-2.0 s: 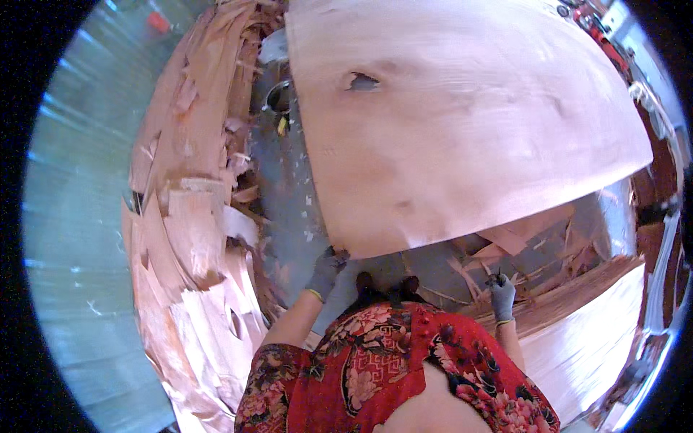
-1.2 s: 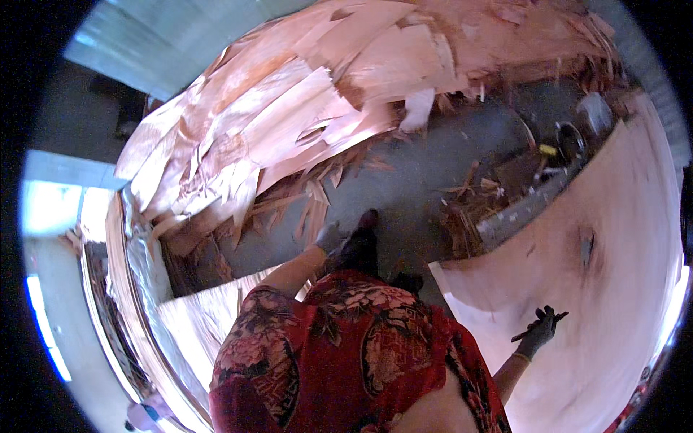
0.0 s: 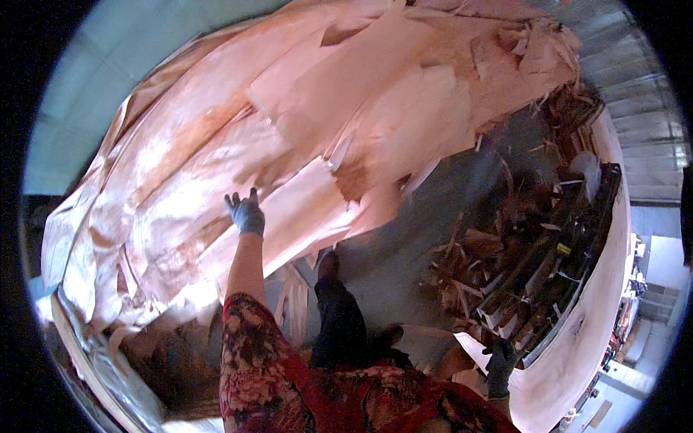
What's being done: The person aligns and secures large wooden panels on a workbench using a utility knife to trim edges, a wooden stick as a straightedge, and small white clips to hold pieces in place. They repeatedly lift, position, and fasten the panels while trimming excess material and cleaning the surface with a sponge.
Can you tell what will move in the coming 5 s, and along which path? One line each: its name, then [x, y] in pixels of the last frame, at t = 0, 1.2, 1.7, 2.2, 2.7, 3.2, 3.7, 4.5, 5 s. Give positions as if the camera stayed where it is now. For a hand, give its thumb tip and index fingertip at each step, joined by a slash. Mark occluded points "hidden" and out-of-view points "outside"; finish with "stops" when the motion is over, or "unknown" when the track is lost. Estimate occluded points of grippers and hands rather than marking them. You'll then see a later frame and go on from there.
black utility knife: [498, 350] [432, 337] [433, 328] [427, 332] [471, 344] [553, 407] [541, 414] [567, 363] [566, 370]
rectangular wood veneer piece: hidden [291, 269] [296, 270] [300, 279] [313, 323] [508, 370] [526, 418] [562, 354] [553, 352]
left hand: [254, 207]/[254, 186] [303, 302]/[300, 299] [299, 260]/[301, 266] [301, 282]/[300, 279] [359, 341]/[348, 319] [466, 399]/[480, 384] [536, 383]/[541, 378] [548, 365]/[569, 352] [562, 338]/[582, 320]
right hand: [496, 344]/[492, 347] [430, 336]/[428, 334] [430, 330]/[429, 328] [424, 329]/[423, 328] [459, 346]/[461, 333] [545, 405]/[573, 392] [534, 417]/[538, 410] [565, 362]/[561, 361] [562, 369]/[563, 364]

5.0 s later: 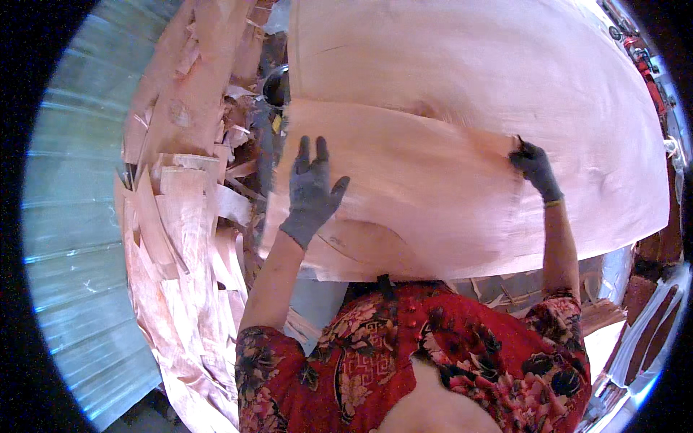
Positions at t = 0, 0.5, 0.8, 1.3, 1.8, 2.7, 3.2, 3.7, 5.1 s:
black utility knife: [522, 145] [548, 128] [525, 113] [531, 116] [511, 108] [346, 120] [385, 155] [456, 132] [398, 106]
rectangular wood veneer piece: [395, 184] [425, 181] [422, 172] [422, 161] [418, 161] [413, 169] stops
left hand: [343, 179]/[316, 140] [364, 158]/[337, 120] [356, 148]/[325, 109] [347, 118]/[324, 84] [364, 138]/[340, 112] [347, 132]/[327, 111] [364, 137]/[322, 112] [362, 149]/[318, 117] [368, 141]/[345, 113]
right hand: [509, 155]/[508, 145] [538, 135]/[539, 135] [518, 121]/[520, 121] [523, 124]/[525, 125] [498, 122]/[503, 107] [350, 134]/[357, 130] [396, 162]/[394, 157] [450, 142]/[439, 143] [415, 109]/[413, 104]

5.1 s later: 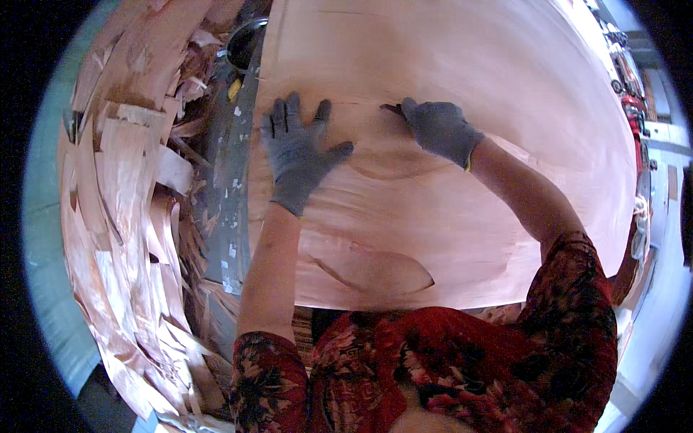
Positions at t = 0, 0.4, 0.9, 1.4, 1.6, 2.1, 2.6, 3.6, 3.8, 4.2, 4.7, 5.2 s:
black utility knife: [395, 110] [439, 152] [463, 189] [492, 130] [496, 145] [461, 369] outside [249, 311] [314, 281] [361, 229] [350, 251] [350, 251]
rectangular wood veneer piece: [395, 189] [395, 189] [395, 189] [396, 187] [399, 189] [405, 297] [355, 370] [127, 271] [94, 274] hidden hidden hidden
left hand: [347, 146]/[327, 104] [343, 145]/[325, 103] [345, 143]/[327, 99] [349, 142]/[351, 134] [349, 143]/[349, 137] [394, 142]/[369, 134] [348, 234]/[363, 187] [106, 283]/[107, 281] [108, 284]/[109, 282] [81, 244]/[79, 239] [132, 142]/[137, 130] [177, 34]/[183, 32]
right hand: [415, 121]/[414, 113] [450, 172]/[454, 163] [471, 203]/[475, 196] [482, 152]/[492, 132] [491, 159]/[500, 150] [459, 361]/[475, 363] [373, 432]/[387, 430] [248, 311]/[256, 307] [304, 277]/[313, 275] [351, 236]/[366, 228] [251, 135]/[262, 137] [232, 138]/[225, 138]

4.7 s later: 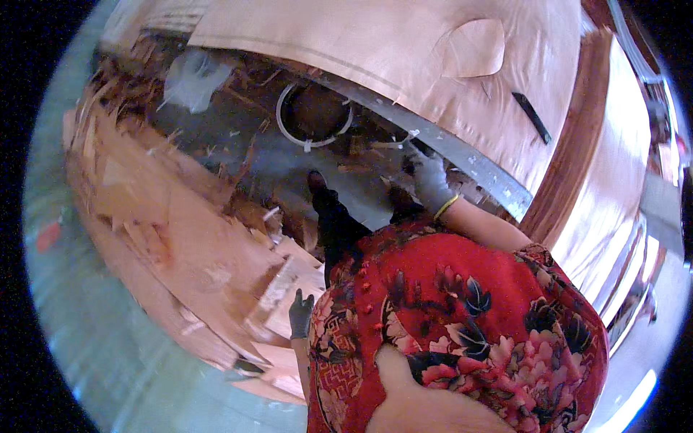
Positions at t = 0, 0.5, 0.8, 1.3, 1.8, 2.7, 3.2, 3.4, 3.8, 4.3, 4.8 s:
white paper tape strip: hidden [407, 157] [369, 149] [317, 130] [311, 149] [291, 129] [262, 113] [252, 87] [364, 79] [455, 80] [444, 74]
left hand: [310, 299]/[298, 291] [219, 224]/[217, 219] [281, 163]/[287, 162] [315, 134]/[309, 141] [309, 125]/[304, 126] [289, 159]/[296, 163] [255, 95]/[261, 101] [252, 78]/[258, 86] [361, 76]/[357, 86] [437, 79]/[421, 81] [407, 58]/[401, 45]
right hand: [407, 149]/[406, 145] [413, 161]/[405, 170] [380, 174]/[378, 187] [340, 144]/[344, 145] [318, 156]/[328, 129] [304, 98]/[299, 102] [293, 131]/[302, 136] [336, 134]/[342, 117] [367, 98]/[361, 98] [459, 99]/[462, 108] [457, 95]/[462, 103]

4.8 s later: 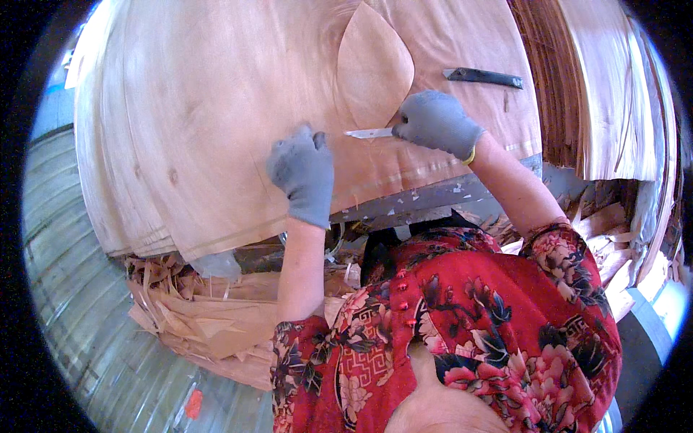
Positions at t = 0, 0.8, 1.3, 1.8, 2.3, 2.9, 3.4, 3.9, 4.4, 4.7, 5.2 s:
white paper tape strip: [370, 133] hidden hidden [345, 142] stops
white paper tape strip: hidden hidden [331, 16] [348, 12] [340, 15] [335, 16] stops
long white paper tape strip: [209, 278] [209, 278] [209, 278] [209, 278] [209, 278] [209, 278] [209, 278] [209, 278] [223, 269] [231, 264] [252, 276]
left hand: [328, 133]/[312, 124] [387, 98]/[371, 64] [384, 106]/[369, 69] [356, 45]/[333, 12] [365, 40]/[359, 13] [354, 44]/[359, 23] [290, 221]/[285, 202] [280, 272]/[281, 267] [208, 275]/[193, 279] [238, 275]/[241, 274] [284, 292]/[297, 288]
right hand: [401, 126]/[413, 123] [423, 79]/[423, 76] [342, 18]/[365, 13] [352, 12]/[376, 14] [370, 13]/[378, 16] [523, 102]/[522, 114] [383, 94]/[380, 83] [299, 186]/[305, 178] [343, 276]/[345, 267] [303, 284]/[301, 277] [251, 298]/[258, 296]

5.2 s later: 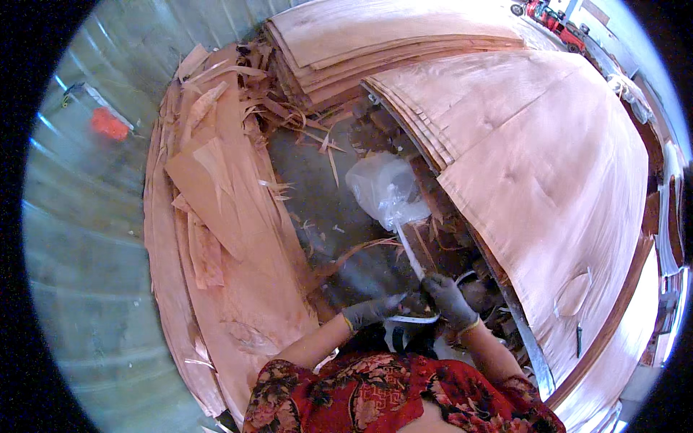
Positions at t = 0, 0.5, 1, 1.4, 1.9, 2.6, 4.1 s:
long white paper tape strip: [415, 265] [431, 313] [468, 320] [450, 315] [430, 296] [557, 366] [570, 309]
left hand: [408, 305]/[408, 315] [434, 295]/[440, 299] [456, 311]/[449, 308] [456, 297]/[452, 293] [377, 275]/[370, 274] [555, 345]/[551, 342] [558, 327]/[572, 312]
right hand: [424, 279]/[415, 283] [441, 316]/[449, 297] [479, 343]/[481, 329] [452, 321]/[462, 307] [451, 326]/[463, 302] [564, 373]/[574, 357] [574, 313]/[573, 321]

